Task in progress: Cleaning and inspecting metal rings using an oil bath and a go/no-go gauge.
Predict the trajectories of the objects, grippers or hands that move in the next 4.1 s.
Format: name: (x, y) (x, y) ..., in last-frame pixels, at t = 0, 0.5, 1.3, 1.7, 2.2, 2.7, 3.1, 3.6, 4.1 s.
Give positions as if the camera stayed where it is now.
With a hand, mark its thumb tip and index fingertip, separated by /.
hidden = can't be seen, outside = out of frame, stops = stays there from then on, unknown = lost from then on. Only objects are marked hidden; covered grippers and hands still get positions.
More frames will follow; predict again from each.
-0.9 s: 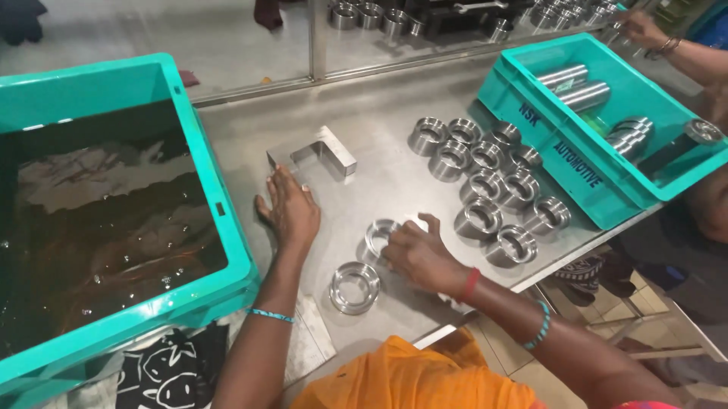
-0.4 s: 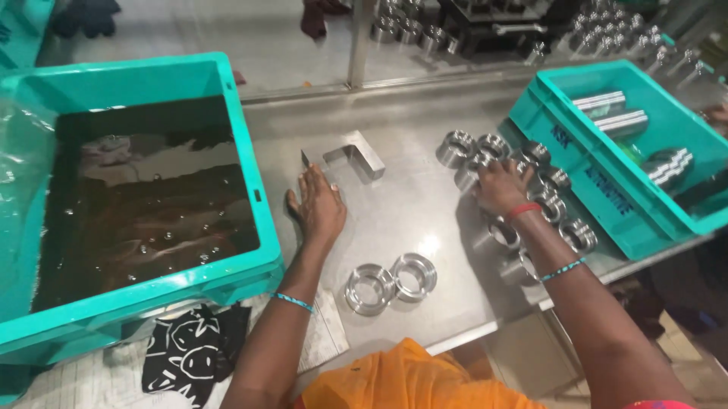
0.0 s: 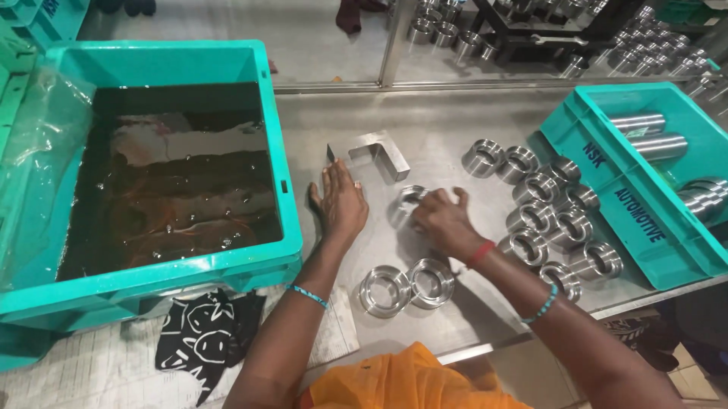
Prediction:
shiny steel ring: (409, 207) (369, 165) (377, 234) (373, 263) (374, 275) stops
shiny steel ring: (482, 158) (482, 158) (482, 158) (482, 158) (468, 166) (377, 183) (365, 161) (401, 244) (401, 244)
shiny steel ring: (531, 219) (531, 219) (531, 219) (531, 219) (531, 219) (531, 219) (531, 219) (531, 219) (455, 207)
right hand: (420, 229)/(418, 220) (378, 188)/(372, 182) (392, 259)/(390, 251) (406, 281)/(385, 281) (472, 182)/(470, 173) (384, 205)/(378, 199) (377, 187)/(375, 183) (439, 246)/(430, 231) (457, 223)/(456, 215)

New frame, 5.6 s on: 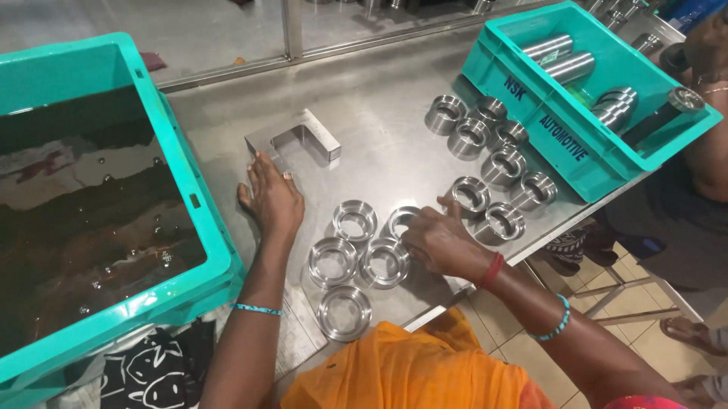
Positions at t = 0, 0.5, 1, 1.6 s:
shiny steel ring: (405, 225) (405, 240) stops
shiny steel ring: (466, 198) (455, 202) (323, 176) (295, 153)
right hand: (408, 253)/(407, 247) (443, 192)/(463, 198) (334, 197)/(328, 188) (307, 174)/(303, 168)

